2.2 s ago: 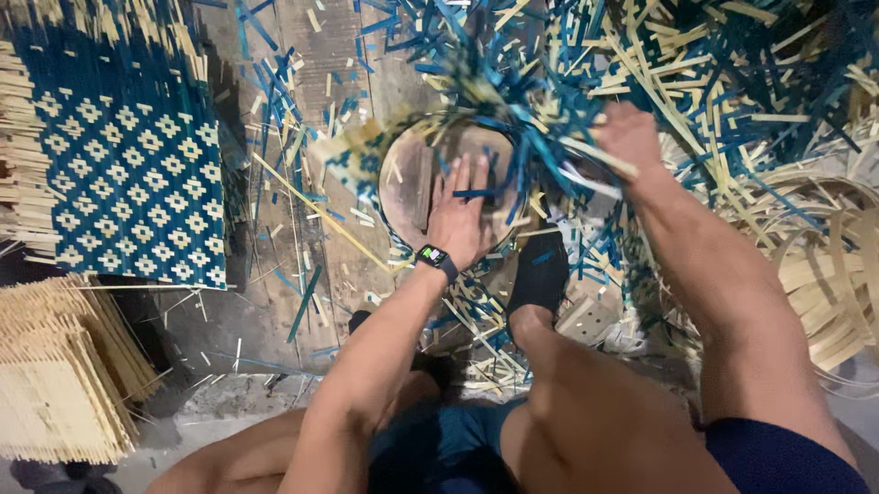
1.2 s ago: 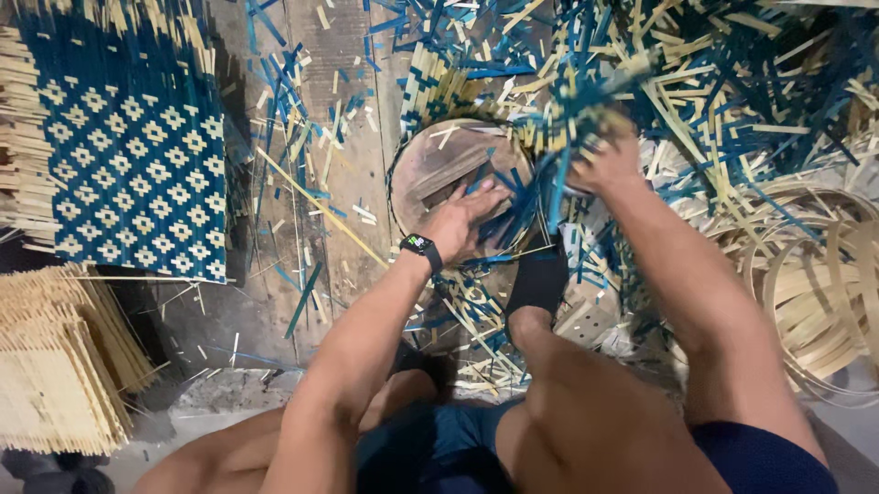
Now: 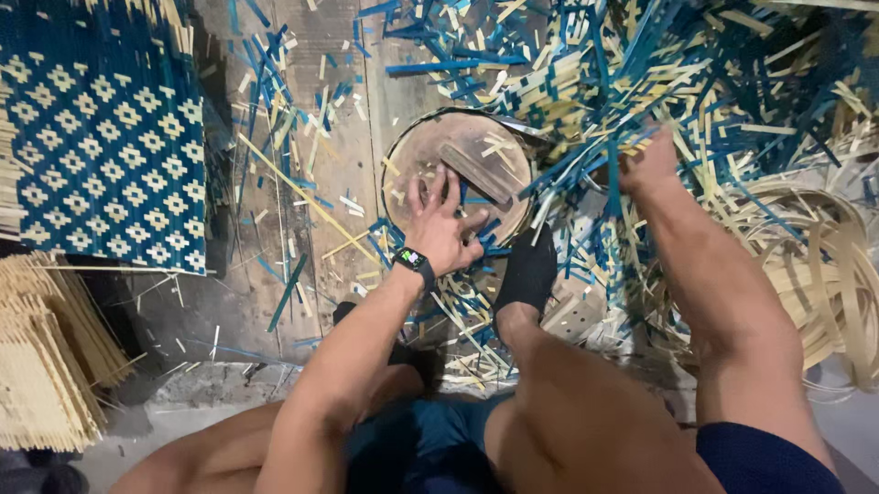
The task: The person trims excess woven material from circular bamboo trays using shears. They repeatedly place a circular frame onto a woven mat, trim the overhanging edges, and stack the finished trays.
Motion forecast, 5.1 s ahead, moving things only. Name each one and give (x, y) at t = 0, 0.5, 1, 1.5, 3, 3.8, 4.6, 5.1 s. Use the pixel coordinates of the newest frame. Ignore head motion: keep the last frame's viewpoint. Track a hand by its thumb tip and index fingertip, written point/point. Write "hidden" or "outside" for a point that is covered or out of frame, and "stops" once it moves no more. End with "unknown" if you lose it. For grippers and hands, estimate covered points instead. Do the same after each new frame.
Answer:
large metal shears: (577, 154) (571, 142) (678, 96) (697, 125) stops
round wooden mold with two cleats: (457, 178) (459, 190) (461, 195) (470, 199) (468, 176) (459, 171) (607, 174) (593, 196)
round blue and cream woven tray: (457, 181) (459, 193) (461, 198) (473, 201) (467, 179) (458, 174) (431, 160) hidden
left hand: (479, 249)/(485, 216) (456, 262)/(470, 235) (438, 264)/(457, 243) (520, 138)/(506, 127) (403, 191)/(393, 188) (437, 238)/(429, 237) (365, 178)/(361, 184) (361, 4)/(376, 9)
right hand: (593, 143)/(599, 132) (572, 144)/(574, 125) (660, 86)/(677, 90) (569, 205)/(575, 192) (540, 180)/(543, 179) (523, 192)/(542, 176) (656, 200)/(615, 147) (636, 209)/(610, 169)

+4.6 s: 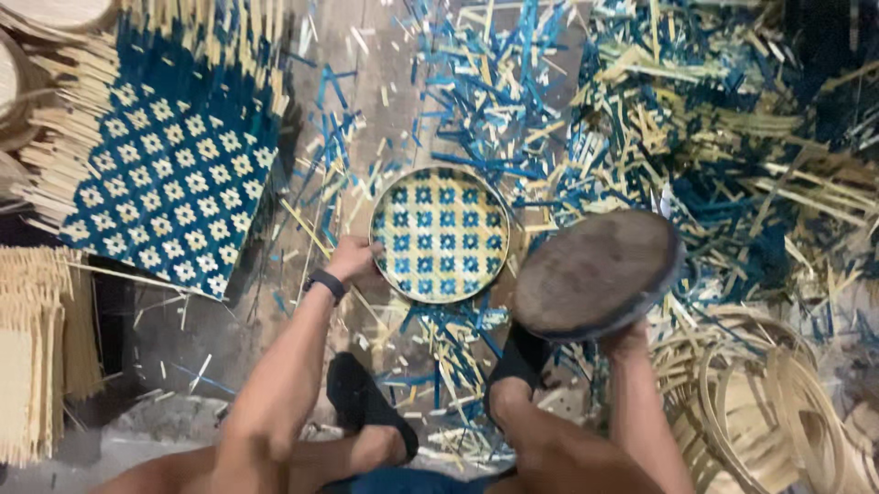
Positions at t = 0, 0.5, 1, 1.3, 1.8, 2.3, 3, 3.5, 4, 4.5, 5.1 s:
round wooden mold with two cleats: (597, 274) (582, 291) (464, 235) (460, 231) hidden hidden hidden hidden hidden hidden hidden
blue and cream woven mat: (176, 178) (176, 178) (176, 178) (161, 169) (439, 214) (459, 231) (476, 204) stops
thin bamboo hoop: hidden hidden hidden hidden hidden hidden (839, 452) (857, 436) outside (565, 294) (504, 241)
left hand: (378, 239)/(372, 244) (416, 106)/(425, 111) (396, 216)/(386, 214) (244, 212)/(221, 199) (418, 311)/(440, 287) (383, 232)/(374, 226) (377, 204)/(352, 182) (331, 208)/(312, 190) (491, 216)/(489, 196) (454, 212)/(447, 243) (366, 199)/(374, 242)
right hand: (639, 303)/(606, 253) (620, 308)/(598, 270) (528, 262)/(515, 251) (537, 287)/(527, 285) (571, 242)/(531, 235) (545, 260)/(546, 248) (804, 439)/(836, 445) (859, 478)/outside outside (727, 258)/(705, 290) (677, 232)/(628, 235)

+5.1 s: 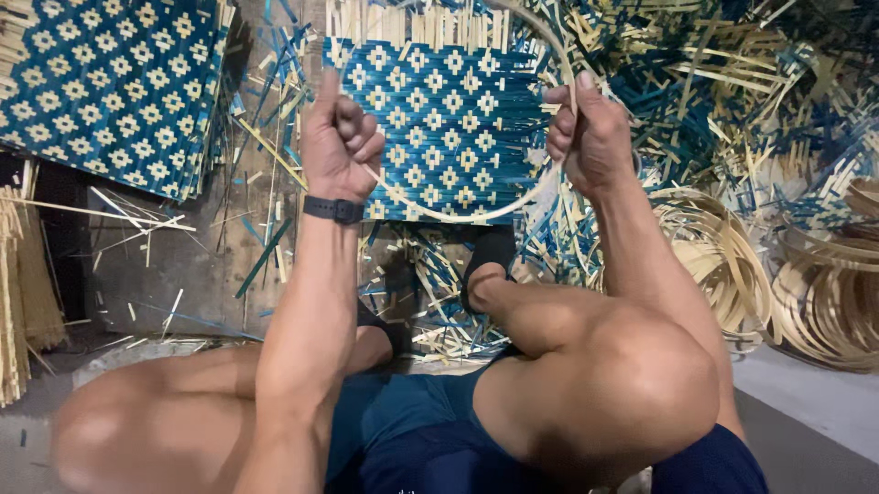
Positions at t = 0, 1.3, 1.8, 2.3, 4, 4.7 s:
thin bamboo hoop: (453, 104) (416, 124) (414, 127) (411, 134) (412, 122) (410, 135)
left hand: (322, 74)/(334, 118) (341, 113)/(338, 106) (345, 134)/(339, 131) (345, 145)/(340, 144) (393, 60)/(388, 63) (394, 65)/(398, 61)
right hand: (592, 70)/(556, 93) (486, 117)/(489, 108) (482, 121)/(486, 116) (478, 119)/(480, 115) (389, 204)/(386, 151) (406, 145)/(400, 115)

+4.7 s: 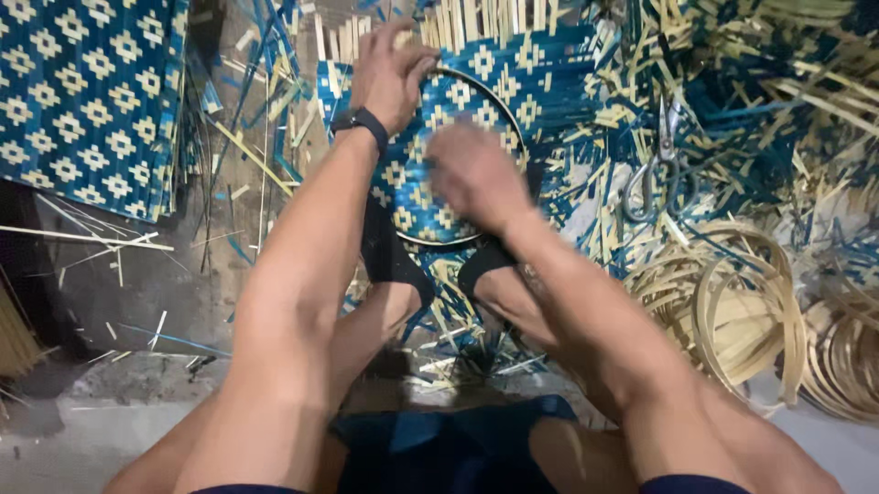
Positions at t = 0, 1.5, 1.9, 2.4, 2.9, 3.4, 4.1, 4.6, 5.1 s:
large metal shears: (666, 162) (666, 162) (666, 162) (666, 162) (669, 167) (655, 169) (568, 231) (545, 202) (539, 197)
round wooden mold with two cleats: hidden hidden hidden hidden (434, 182) (425, 176) (453, 175) (451, 183) (450, 192)
blue and cream woven mat: (446, 154) (432, 164) (444, 158) (496, 71) (438, 185) (432, 184) (457, 184) (453, 193) (449, 200)
thin bamboo hoop: (442, 155) (431, 161) (444, 155) (495, 66) (450, 137) (425, 177) (453, 176) (451, 184) (450, 193)
left hand: (431, 58)/(437, 49) (353, 109)/(356, 131) (352, 96)/(363, 120) (459, 155)/(433, 115) (418, 197)/(382, 172) (477, 173)/(395, 126) (502, 200)/(454, 132) (492, 211)/(457, 135) (473, 232)/(469, 152)
right hand: (436, 174)/(433, 135) (352, 97)/(397, 90) (367, 78)/(398, 62) (808, 176)/(809, 190) (635, 199)/(676, 181) (631, 207)/(664, 197) (561, 251)/(575, 232) (546, 210)/(568, 200) (539, 201)/(557, 195)

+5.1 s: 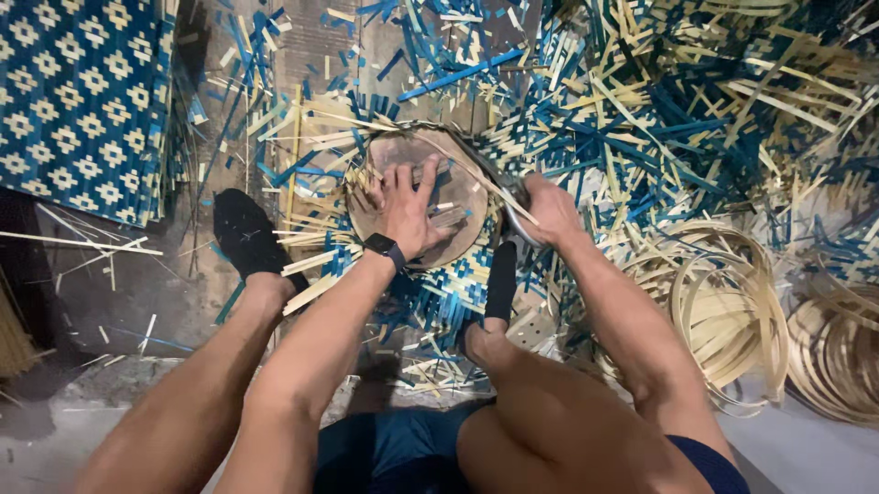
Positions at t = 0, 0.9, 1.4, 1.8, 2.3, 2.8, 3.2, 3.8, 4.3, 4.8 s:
large metal shears: (508, 199) (516, 195) (546, 201) (549, 182) (523, 168) (522, 170) (526, 166) (540, 170) (522, 153) (504, 161)
round wooden mold with two cleats: (419, 196) (422, 214) (443, 190) (444, 185) (446, 190) (435, 194) stops
blue and cream woven mat: (419, 204) (419, 222) (436, 192) (440, 188) (440, 191) (431, 194) (429, 194) (435, 196) stops
thin bamboo hoop: (419, 198) (422, 214) (443, 190) (444, 185) (446, 190) (435, 194) stops
left hand: (445, 234)/(433, 158) (452, 250)/(451, 178) (489, 187)/(411, 156) (489, 188)/(424, 147) (494, 209)/(436, 141) (485, 213)/(456, 149) (467, 237)/(465, 171) (463, 189)/(409, 158) (478, 216)/(457, 156) (467, 245)/(477, 181)
right hand: (508, 203)/(525, 196) (537, 209)/(551, 196) (548, 223)/(582, 202) (558, 191)/(574, 181) (546, 185)/(565, 166) (542, 177)/(559, 166) (545, 173)/(554, 153) (557, 182)/(570, 167) (552, 165)/(555, 155) (542, 158)/(548, 136)

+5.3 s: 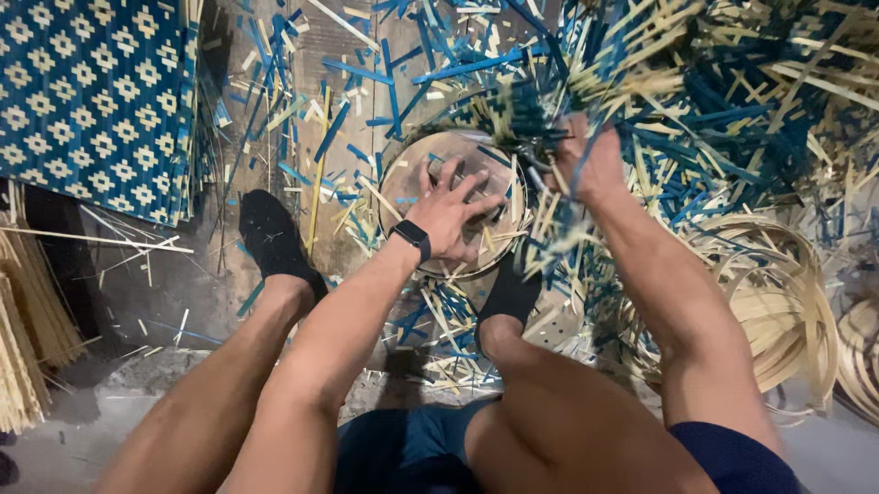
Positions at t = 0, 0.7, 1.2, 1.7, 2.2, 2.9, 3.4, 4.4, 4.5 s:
large metal shears: (538, 154) (553, 160) (635, 133) (678, 143) stops
round wooden mold with two cleats: (452, 202) (452, 202) (455, 206) (448, 219) (443, 210) (462, 173) (467, 164) (548, 182) (497, 127)
blue and cream woven mat: (452, 202) (452, 203) (455, 206) (452, 218) (445, 210) (469, 175) (474, 168) (365, 125) (358, 87)
thin bamboo hoop: (452, 202) (452, 201) (455, 205) (452, 218) (446, 209) (470, 174) (475, 166) (365, 125) (358, 87)
left hand: (466, 260)/(498, 205) (496, 232)/(460, 158) (484, 248)/(475, 172) (489, 161)/(469, 142) (484, 133)/(461, 129) (415, 177)/(400, 179) (453, 208)/(451, 205) (274, 128)/(285, 112) (240, 92)/(272, 76)
right hand: (559, 160)/(568, 152) (583, 167)/(590, 161) (643, 147)/(651, 131) (528, 223)/(533, 212) (513, 203)/(520, 202) (540, 188)/(551, 182) (536, 195)/(551, 193) (583, 205)/(557, 178) (534, 186)/(505, 178)

